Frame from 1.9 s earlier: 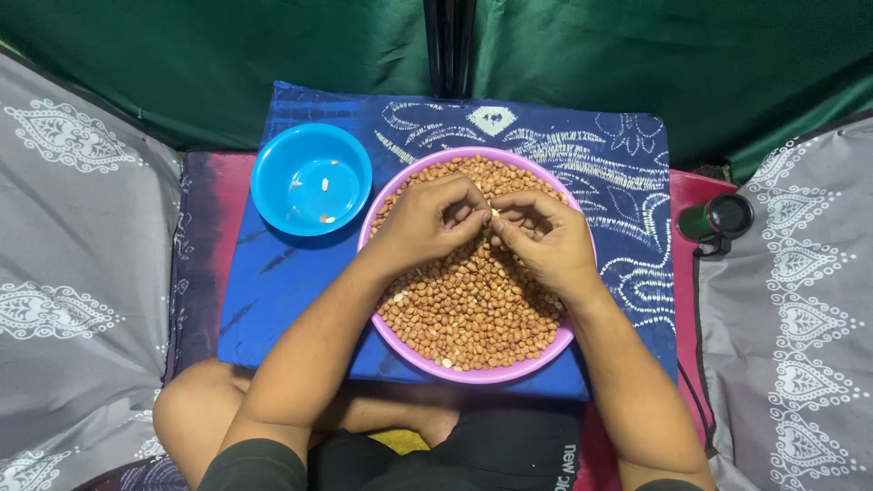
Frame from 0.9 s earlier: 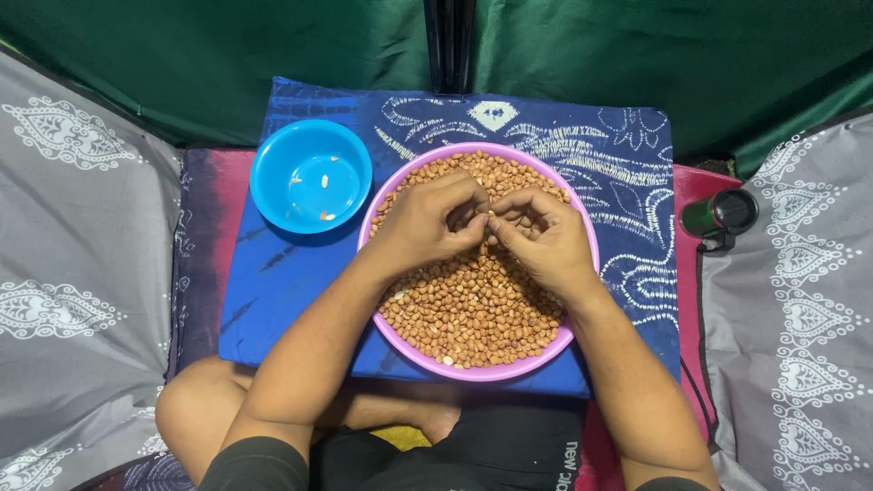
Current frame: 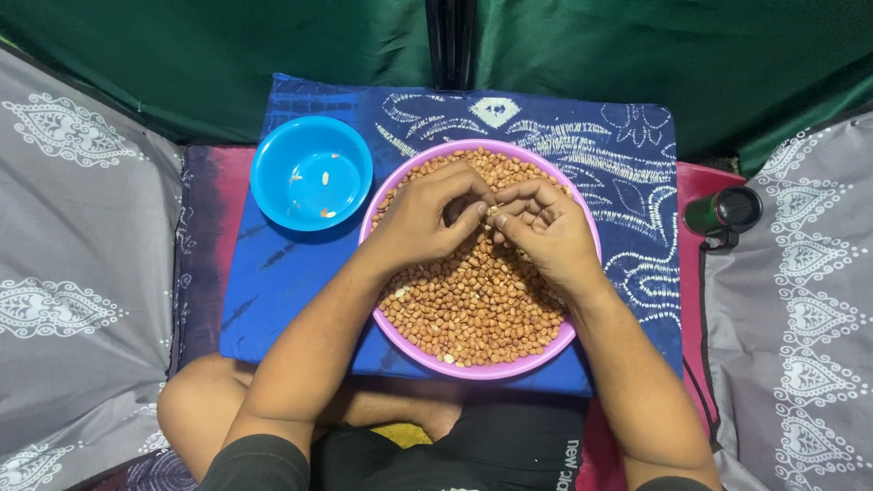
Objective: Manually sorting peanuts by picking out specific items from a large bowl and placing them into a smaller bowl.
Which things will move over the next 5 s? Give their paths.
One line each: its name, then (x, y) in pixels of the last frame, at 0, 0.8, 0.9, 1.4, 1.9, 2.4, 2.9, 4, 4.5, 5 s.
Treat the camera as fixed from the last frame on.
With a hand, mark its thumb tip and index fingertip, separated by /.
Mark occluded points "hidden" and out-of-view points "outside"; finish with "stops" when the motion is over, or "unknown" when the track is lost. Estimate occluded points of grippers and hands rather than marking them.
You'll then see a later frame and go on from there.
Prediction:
small pale peanut piece: (492, 211) (391, 195) (379, 193) (314, 182) stops
left hand: (482, 206)/(487, 203) (386, 151)/(377, 162) (348, 146)/(337, 149) (484, 217)/(489, 207) (483, 219)/(485, 209) (481, 219)/(480, 213) (480, 216)/(478, 212) (490, 214)/(490, 204) stops
right hand: (498, 217)/(500, 194) (500, 215)/(499, 196) (503, 212)/(500, 198) (499, 215)/(501, 203) (501, 214)/(500, 211) (499, 217)/(500, 213) (502, 216)/(499, 209) (504, 211)/(508, 203) (500, 214)/(504, 202) (501, 211)/(503, 213)

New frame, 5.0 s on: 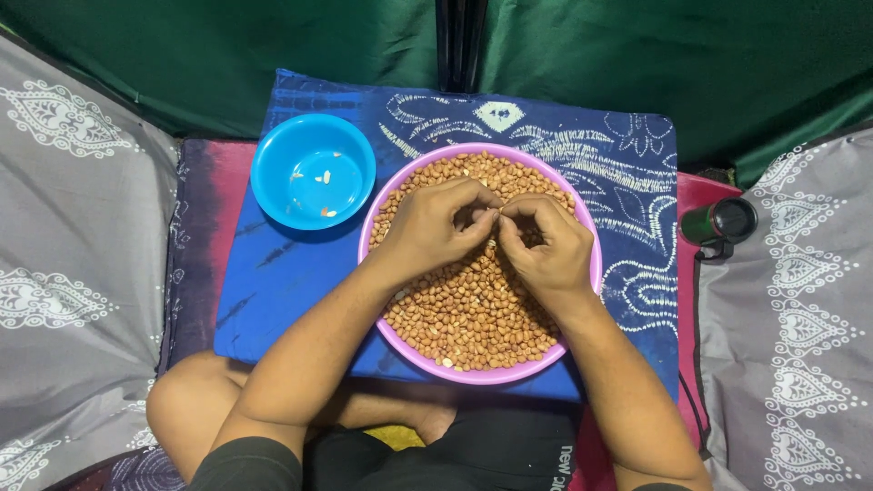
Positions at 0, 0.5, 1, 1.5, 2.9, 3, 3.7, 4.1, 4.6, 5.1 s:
pale peanut kernel: (498, 211) (499, 209) (499, 213) (493, 222) (502, 217) (502, 217) (499, 223) (502, 224) (502, 234) (498, 240)
left hand: (493, 216)/(494, 210) (490, 213)/(491, 209) (489, 218)/(490, 211) (486, 224)/(488, 221) (492, 220)/(490, 214) (493, 221)/(488, 215) (487, 224)/(494, 219) (491, 224)/(496, 217) (488, 230)/(511, 227) (476, 230)/(485, 234)
right hand: (506, 214)/(508, 217) (503, 215)/(507, 209) (500, 215)/(503, 212) (499, 225)/(500, 221) (508, 222)/(514, 213) (510, 225)/(515, 216) (507, 230)/(510, 220) (510, 230)/(515, 217) (509, 242)/(513, 226) (506, 242)/(520, 224)

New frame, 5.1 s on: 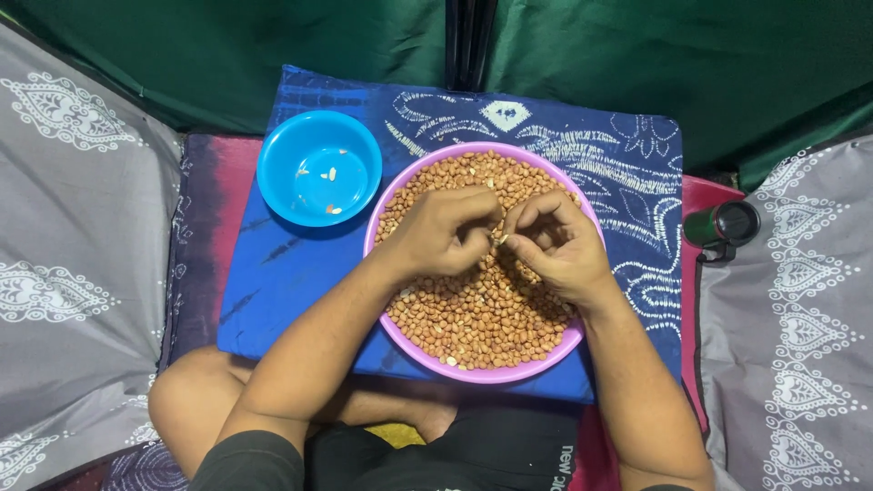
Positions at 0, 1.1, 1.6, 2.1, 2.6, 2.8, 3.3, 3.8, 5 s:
pale peanut kernel: (502, 239) (508, 214) (500, 221) (502, 218) (498, 217) (520, 209) (523, 206) hidden (355, 180)
left hand: (480, 228)/(490, 232) (495, 216)/(497, 211) (492, 217)/(493, 214) (496, 216)/(491, 214) (491, 215)/(484, 212) (477, 217)/(482, 215) (498, 214)/(495, 205) (470, 205)/(477, 196) (456, 261)/(466, 237)
right hand: (509, 240)/(524, 223) (514, 215)/(516, 207) (503, 221)/(503, 221) (509, 219)/(515, 211) (506, 225)/(510, 207) (527, 209)/(522, 196) (537, 206)/(532, 195) (503, 220)/(507, 212) (509, 226)/(512, 221)

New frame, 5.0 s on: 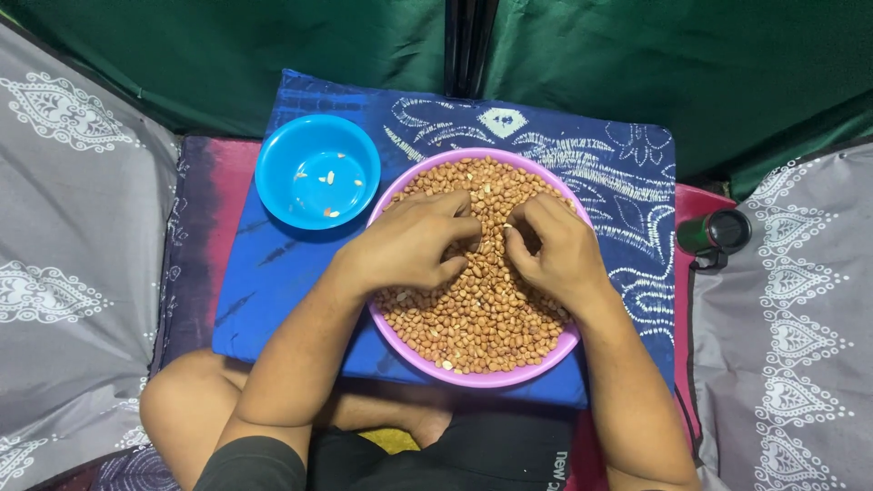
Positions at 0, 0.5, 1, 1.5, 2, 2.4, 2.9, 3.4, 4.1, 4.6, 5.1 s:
left hand: (457, 264)/(467, 241) (461, 258)/(467, 247) (302, 130)/(294, 132) (456, 206)/(467, 203) (500, 230)/(502, 224) (497, 225)/(497, 219) (496, 225)/(497, 219) (491, 230)/(491, 225) (480, 225)/(485, 226) (490, 220)/(489, 217) (495, 223)/(491, 216)
right hand: (509, 230)/(512, 225) (508, 229)/(511, 225) (522, 227)/(523, 216) (524, 212)/(529, 209) (507, 224)/(507, 219) (508, 225)/(510, 223) (508, 226)/(512, 224) (497, 228)/(500, 228) (507, 229)/(509, 218) (502, 224)/(506, 218) (512, 224)/(514, 216)

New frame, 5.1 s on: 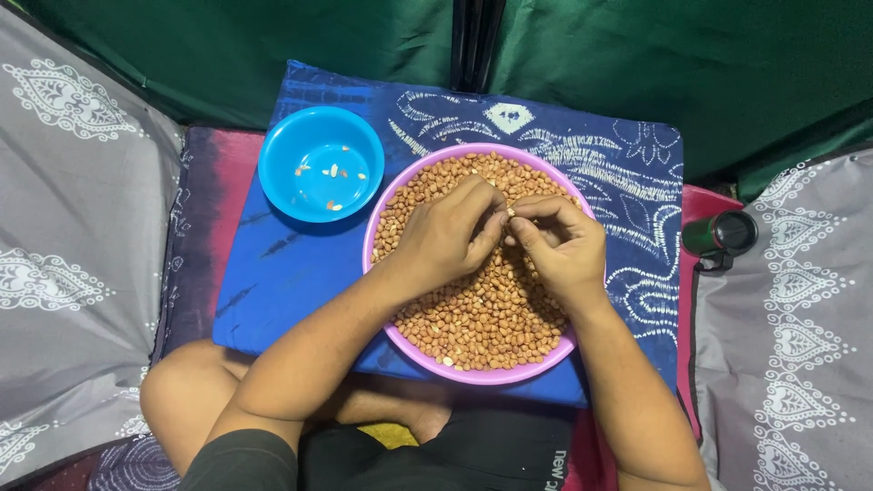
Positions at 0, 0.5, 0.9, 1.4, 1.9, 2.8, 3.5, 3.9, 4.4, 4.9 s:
partly skinned peanut: (510, 211) (510, 214) (510, 211) (510, 214) (508, 219) hidden (308, 197) stops
left hand: (500, 218)/(497, 210) (503, 223)/(496, 214) (503, 219)/(500, 213) (500, 221)/(499, 217) (501, 224)/(498, 218) (322, 125)/(315, 133) (468, 199)/(493, 192) (467, 198)/(479, 193) (461, 191)/(470, 187) (465, 190)/(474, 184)
right hand: (517, 219)/(520, 212) (513, 221)/(514, 216) (513, 211)/(514, 210) (511, 217)/(513, 215) (516, 223)/(511, 220) (544, 192)/(533, 193) (530, 220)/(523, 215) (512, 228)/(499, 203) (495, 239)/(483, 231) (516, 221)/(505, 209)

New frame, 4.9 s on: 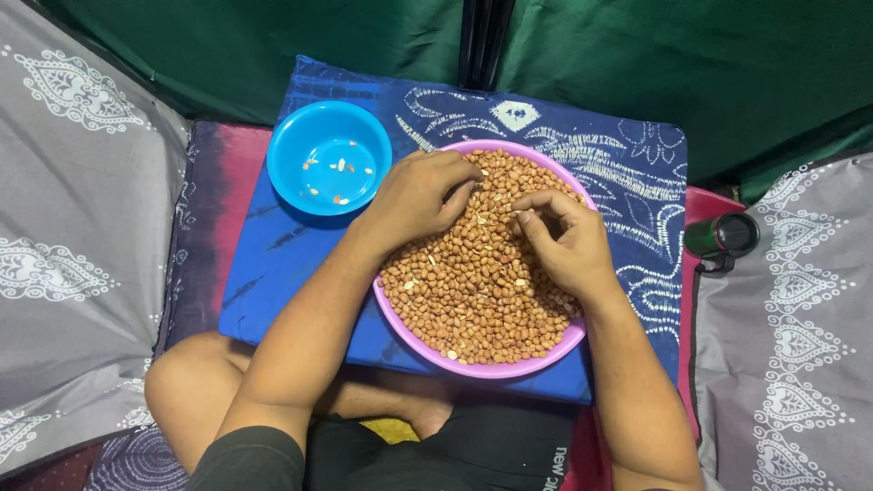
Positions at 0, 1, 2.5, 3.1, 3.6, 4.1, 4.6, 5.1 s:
left hand: (470, 186)/(479, 180) (482, 204)/(504, 191) (461, 209)/(465, 201) (504, 224)/(508, 213) (499, 214)/(503, 208) stops
right hand: (520, 217)/(510, 206) (508, 228)/(511, 223) (521, 208)/(519, 205) (510, 221)/(508, 216) (512, 216)/(514, 215) (504, 215)/(510, 212) (505, 220)/(511, 220) (506, 220)/(513, 224)

